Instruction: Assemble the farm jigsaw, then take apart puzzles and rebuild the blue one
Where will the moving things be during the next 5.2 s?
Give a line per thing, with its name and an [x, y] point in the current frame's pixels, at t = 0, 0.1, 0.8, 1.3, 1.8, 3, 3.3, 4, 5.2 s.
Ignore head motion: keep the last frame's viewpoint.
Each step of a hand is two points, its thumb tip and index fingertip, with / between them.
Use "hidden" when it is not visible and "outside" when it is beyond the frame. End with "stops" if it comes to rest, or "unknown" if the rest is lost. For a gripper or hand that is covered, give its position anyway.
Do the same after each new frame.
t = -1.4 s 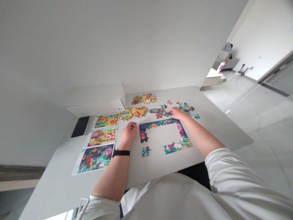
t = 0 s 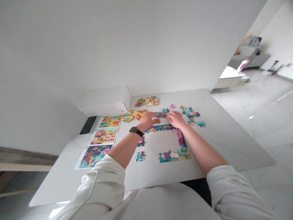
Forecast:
teal leaf-patterned corner piece: hidden hidden hidden hidden hidden [169, 111] [166, 128] [141, 148] [141, 154]
teal and purple edge piece: [141, 156] [141, 156] [141, 156] [141, 156] [141, 156] [141, 156] [141, 156] [141, 156] [148, 157]
left hand: [156, 120]/[158, 116] [158, 120]/[160, 116] [153, 117]/[155, 110] [151, 120]/[157, 117] [156, 119]/[157, 113] [142, 130]/[142, 123] [142, 136]/[143, 131] [143, 145]/[141, 142] [139, 155]/[142, 144]
right hand: [168, 119]/[165, 117] [167, 120]/[163, 119] [168, 118]/[165, 116] [160, 120]/[158, 117] [167, 117]/[165, 114] [168, 113]/[168, 110] [166, 129]/[169, 126] [155, 147]/[153, 145] [154, 157]/[149, 154]

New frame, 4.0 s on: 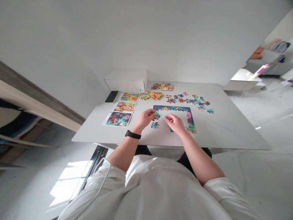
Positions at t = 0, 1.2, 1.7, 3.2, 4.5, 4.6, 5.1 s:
teal leaf-patterned corner piece: [157, 115] [155, 123] [155, 123] [154, 127] stops
left hand: [159, 114]/[156, 113] [152, 124]/[155, 117] [153, 126]/[155, 122] [153, 129]/[158, 129] [173, 109]/[173, 109] [174, 109]/[175, 109] [172, 110]/[171, 113]
right hand: [166, 119]/[165, 118] [164, 128]/[161, 124] [164, 126]/[160, 123] [181, 127]/[178, 125] [197, 117]/[194, 116] [197, 115]/[195, 114] [195, 97]/[195, 95]

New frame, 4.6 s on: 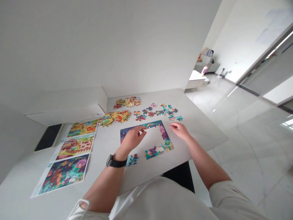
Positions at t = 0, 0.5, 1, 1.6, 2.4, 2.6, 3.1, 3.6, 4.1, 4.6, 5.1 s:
green edge piece with yellow flower: [163, 106] [163, 106] [163, 106] [154, 118] [140, 145] [142, 144] [141, 146] [146, 154] [141, 158] [144, 157] [145, 155]
left hand: [146, 132]/[146, 131] [143, 134]/[144, 136] [145, 134]/[145, 136] [144, 133]/[143, 130] [139, 144]/[136, 144] [139, 144]/[138, 143] [138, 146]/[139, 146] [134, 165]/[137, 159] [133, 165]/[137, 160] [132, 165]/[142, 160] [133, 166]/[142, 161]
right hand: [171, 127]/[168, 126] [164, 107]/[164, 104] [162, 109]/[164, 106] [152, 118]/[154, 116] [145, 146]/[142, 141] [147, 147]/[142, 144] [147, 149]/[140, 147] [152, 152]/[145, 154] [147, 158]/[143, 158] [148, 158]/[141, 155] [152, 156]/[146, 153]

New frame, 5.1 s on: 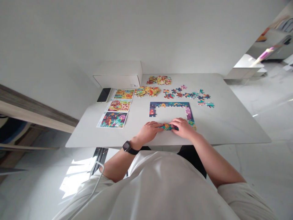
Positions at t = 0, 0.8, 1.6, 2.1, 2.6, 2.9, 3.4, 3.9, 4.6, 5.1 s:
red and dark blue edge piece: [168, 96] [168, 96] [168, 96] [168, 96] [168, 96] [168, 96] [168, 96] [168, 96] [170, 95] [151, 98]
left hand: [155, 131]/[164, 130] [156, 130]/[164, 130] [157, 130]/[164, 129] [153, 108]/[154, 107] [157, 99]/[156, 102] [153, 102]/[153, 102] [155, 104]/[155, 103] [162, 96]/[162, 94] [170, 94]/[169, 92] [152, 95]/[149, 94]
right hand: [173, 129]/[168, 125] [172, 130]/[166, 127] [170, 130]/[166, 130] [186, 112]/[182, 112] unknown

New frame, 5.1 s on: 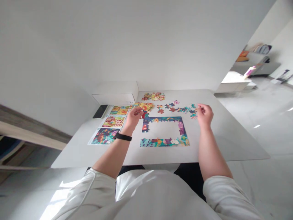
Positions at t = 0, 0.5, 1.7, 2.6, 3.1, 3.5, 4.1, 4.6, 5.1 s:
red and dark blue edge piece: [144, 114] [146, 126] [145, 127] [144, 135] stops
left hand: [144, 112]/[142, 110] [147, 122]/[144, 121] [143, 120]/[142, 123] [142, 135]/[142, 133] [142, 135]/[141, 133] [142, 135]/[141, 133] [143, 135]/[143, 132] [148, 138]/[149, 125] [148, 139]/[148, 123]
right hand: [199, 106]/[197, 104] [148, 124]/[150, 124] [150, 130]/[147, 127] [147, 139]/[145, 138] [148, 139]/[145, 138] [148, 139]/[145, 138] [148, 137]/[145, 138] [159, 123]/[156, 122] [183, 131]/[179, 125]

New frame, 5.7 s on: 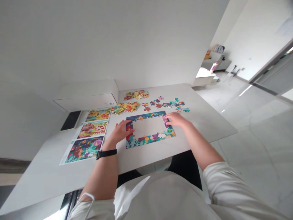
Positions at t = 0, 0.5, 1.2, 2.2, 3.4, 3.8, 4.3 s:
pink flower puzzle piece: [161, 98] [161, 98] [161, 98] hidden [154, 113] stops
left hand: [133, 130]/[131, 121] [129, 113]/[125, 122] [126, 115]/[129, 128] [120, 114]/[125, 126] [154, 113]/[151, 113] stops
right hand: [166, 123]/[163, 119] [158, 108]/[157, 111] [161, 107]/[160, 109] unknown

